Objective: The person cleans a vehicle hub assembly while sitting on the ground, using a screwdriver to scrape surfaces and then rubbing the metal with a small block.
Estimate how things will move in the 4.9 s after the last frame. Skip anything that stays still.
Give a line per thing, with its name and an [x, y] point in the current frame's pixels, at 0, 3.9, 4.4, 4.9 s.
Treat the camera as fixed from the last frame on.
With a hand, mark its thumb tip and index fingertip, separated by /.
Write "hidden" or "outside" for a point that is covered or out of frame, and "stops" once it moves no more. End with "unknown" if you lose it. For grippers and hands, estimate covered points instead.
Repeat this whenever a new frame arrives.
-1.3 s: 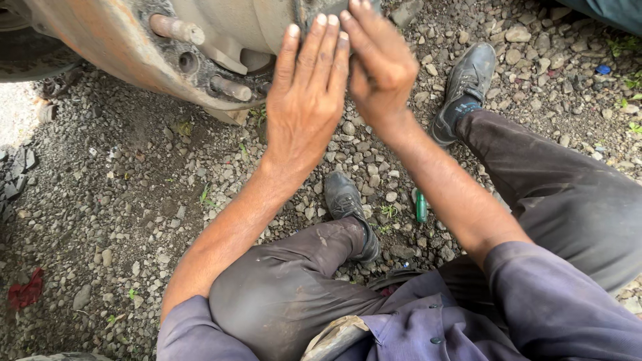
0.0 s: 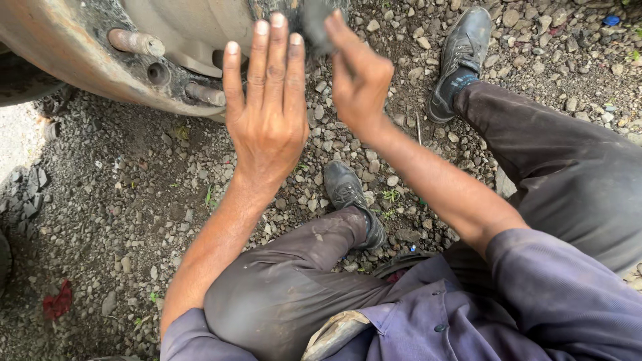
left hand: [282, 74]/[291, 35] [269, 80]/[204, 36] [274, 83]/[201, 42] [259, 83]/[186, 35]

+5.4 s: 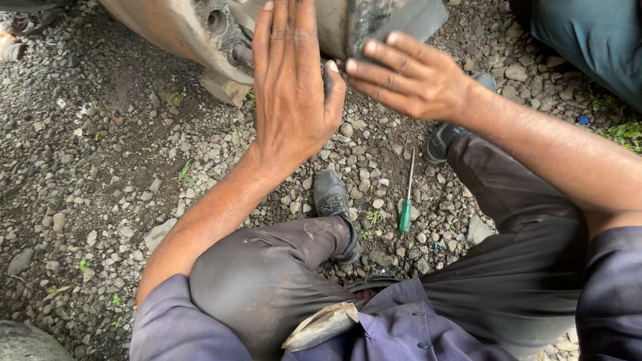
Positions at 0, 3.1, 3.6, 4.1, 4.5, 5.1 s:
small gray abrasive pad: [416, 22] hidden hidden hidden [429, 14] hidden
left hand: [329, 63]/[302, 0] [359, 62]/outside [357, 61]/outside [362, 65]/outside [365, 72]/[363, 2] [367, 68]/outside

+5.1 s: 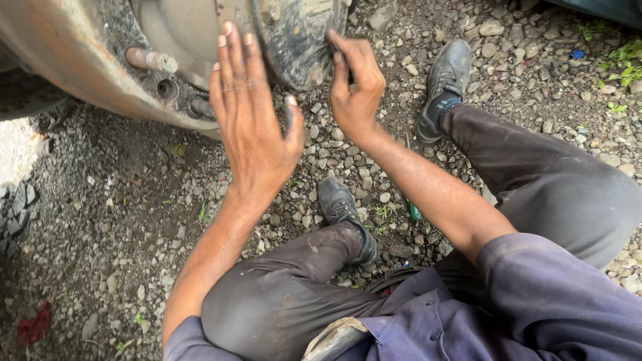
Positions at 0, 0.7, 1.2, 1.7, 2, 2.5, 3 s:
right hand: [335, 49]/[326, 24] [327, 74]/[315, 64] [334, 74]/[321, 65] [340, 60]/[329, 46] [342, 56]/[333, 40] [350, 33]/[341, 17] [353, 32]/[347, 16]

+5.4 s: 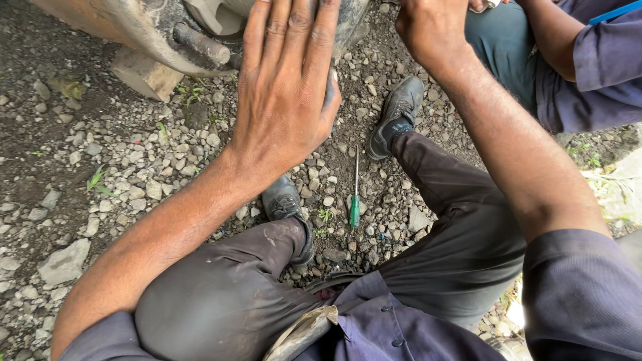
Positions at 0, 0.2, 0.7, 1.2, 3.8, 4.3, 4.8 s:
small gray abrasive pad: hidden hidden hidden [456, 14] [376, 52] [372, 52] [368, 52]
left hand: [323, 72]/outside [321, 71]/outside [320, 71]/outside [318, 69]/outside [333, 74]/outside [342, 82]/[351, 3] [344, 86]/[360, 10]
right hand: [423, 7]/[411, 4] [424, 9]/[401, 1] outside [402, 30]/[387, 27] [391, 41]/[402, 46] [379, 16]/[382, 25] [381, 29]/[382, 26]

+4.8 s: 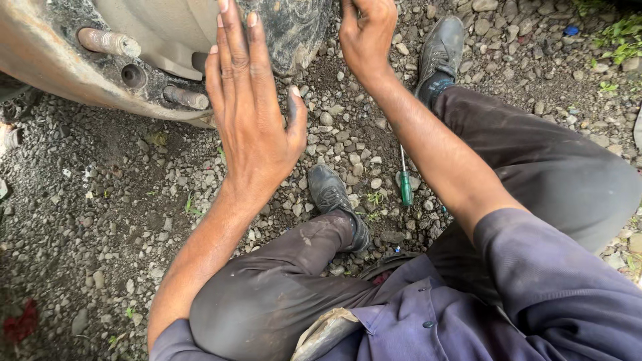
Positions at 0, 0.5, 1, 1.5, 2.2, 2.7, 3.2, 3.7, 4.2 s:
small gray abrasive pad: [347, 21] [333, 28] hidden hidden hidden [332, 19] [329, 18] [330, 19] [312, 15]
left hand: [287, 94]/[246, 32] [316, 100]/[296, 42] [360, 136]/[363, 93] [349, 154]/[339, 110] [342, 179]/[334, 143] stops
right hand: outside [342, 6]/[342, 3] [337, 6]/[342, 15] [336, 2]/[338, 7] [344, 4]/[344, 12] [326, 17]/outside [326, 25]/outside [329, 24]/outside [319, 25]/outside

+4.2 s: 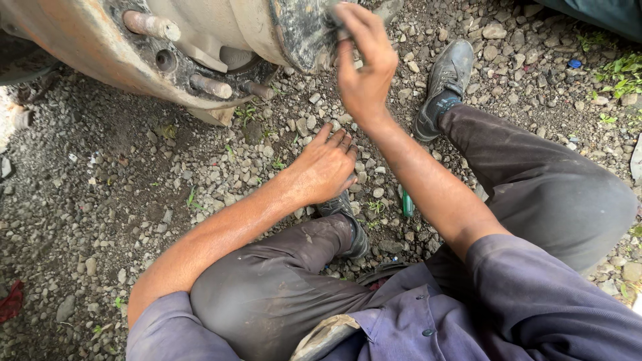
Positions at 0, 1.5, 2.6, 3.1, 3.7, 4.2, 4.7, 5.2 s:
small gray abrasive pad: [339, 20] [319, 32] [331, 32] [338, 25] [310, 35] [323, 26] [336, 18] [330, 20]
right hand: [345, 31]/[339, 5] [338, 50]/[328, 24] [349, 42]/[333, 16] [350, 43]/[336, 14] [337, 53]/[321, 31] [345, 41]/[329, 18] [344, 32]/[330, 9] [340, 32]/[329, 10]

